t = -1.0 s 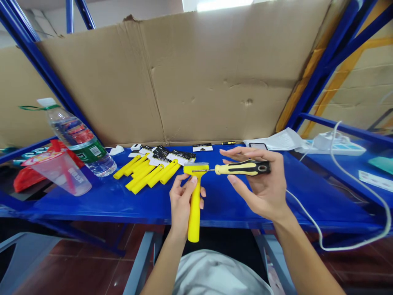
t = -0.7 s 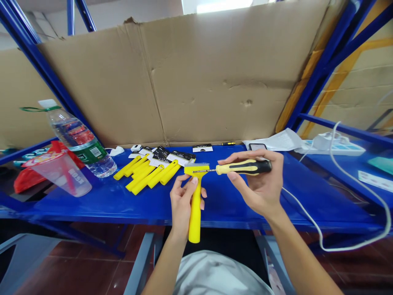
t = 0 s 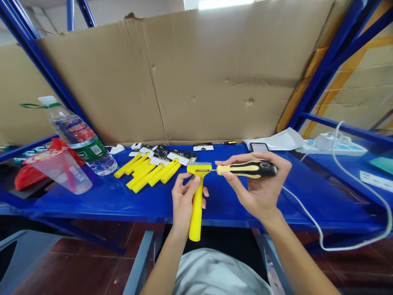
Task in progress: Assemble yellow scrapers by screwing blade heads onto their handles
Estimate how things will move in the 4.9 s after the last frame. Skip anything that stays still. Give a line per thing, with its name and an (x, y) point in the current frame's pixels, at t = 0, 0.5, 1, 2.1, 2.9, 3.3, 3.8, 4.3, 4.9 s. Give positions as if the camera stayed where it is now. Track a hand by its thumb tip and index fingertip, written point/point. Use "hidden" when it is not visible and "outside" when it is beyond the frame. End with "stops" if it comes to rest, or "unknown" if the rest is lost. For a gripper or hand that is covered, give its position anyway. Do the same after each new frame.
black and yellow screwdriver: (245, 169) (239, 167) (238, 169) (241, 169) (250, 163) (245, 171) (225, 131) (213, 143) (247, 166)
yellow scraper: (197, 197) (195, 196) (196, 196) (197, 197) (199, 197) (206, 197) (195, 168) (191, 170) (183, 126)
black and white cardboard sleeve: (203, 147) (203, 147) (203, 147) (203, 147) (203, 147) (203, 147) (203, 147) (206, 146) (240, 158)
left hand: (201, 175)/(191, 177) (198, 174)/(189, 176) (198, 174)/(188, 176) (202, 175)/(191, 176) (201, 179)/(195, 177) (211, 184)/(205, 177) (201, 179)/(197, 171) (197, 177)/(192, 170) (212, 128)/(199, 121)
right hand: (224, 176)/(253, 157) (226, 175)/(245, 153) (227, 177)/(241, 159) (228, 176)/(246, 163) (230, 161)/(235, 155) (219, 175)/(220, 167) (213, 137)/(217, 139) (205, 145)/(208, 144) (230, 164)/(231, 166)

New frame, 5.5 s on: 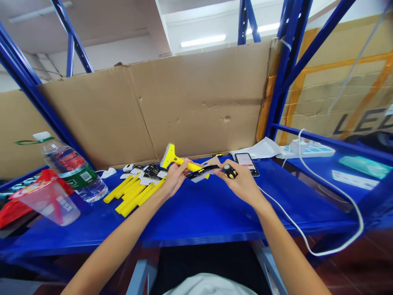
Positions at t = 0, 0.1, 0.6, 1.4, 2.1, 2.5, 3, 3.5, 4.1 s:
black and yellow screwdriver: (230, 172) (230, 172) (228, 174) (226, 176) (216, 191) (222, 184) (221, 184) (229, 182) (232, 186)
yellow scraper: (184, 163) (186, 164) (202, 176) (202, 166) (196, 171) (198, 167) (198, 167) (198, 167) (207, 162)
black and white cardboard sleeve: (203, 171) (203, 174) (200, 178) (182, 160) (182, 151) (173, 154) (175, 156) (173, 160) (186, 153)
left hand: (191, 158)/(192, 163) (194, 162)/(196, 166) (198, 166)/(206, 175) (177, 150)/(186, 154) (179, 155)/(174, 149) (172, 157)/(174, 150) (161, 146)/(178, 147) (171, 155)/(172, 153) (174, 150)/(191, 161)
right hand: (213, 170)/(221, 175) (212, 170)/(219, 176) (212, 173)/(216, 173) (208, 175)/(213, 174) (200, 193)/(203, 190) (207, 182)/(202, 171) (214, 178)/(202, 165) (213, 175)/(208, 165) (230, 174)/(213, 167)

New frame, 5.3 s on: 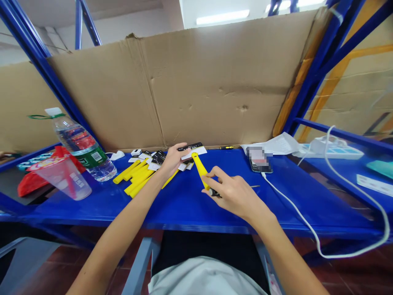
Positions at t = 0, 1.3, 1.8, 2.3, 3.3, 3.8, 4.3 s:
black and yellow screwdriver: (216, 193) hidden hidden (318, 173) (191, 177) (182, 177) (194, 182)
yellow scraper: (201, 168) (181, 183) (181, 183) (181, 183) (169, 174) (169, 172) (186, 178)
black and white cardboard sleeve: (193, 150) (190, 165) (190, 165) (190, 165) (182, 159) (178, 155) (187, 162)
yellow scraper with card sleeve: (171, 176) (171, 176) (171, 176) (171, 176) (164, 172) (162, 168) (167, 165)
yellow scraper with card sleeve: hidden (168, 177) (168, 177) (168, 177) (159, 169) (158, 166) (160, 163)
left hand: (193, 149)/(189, 143) (132, 166)/(131, 168) (134, 177)/(134, 177) (147, 182)/(143, 173) (147, 182)/(146, 172) (148, 185)/(148, 171) (168, 178)/(170, 168)

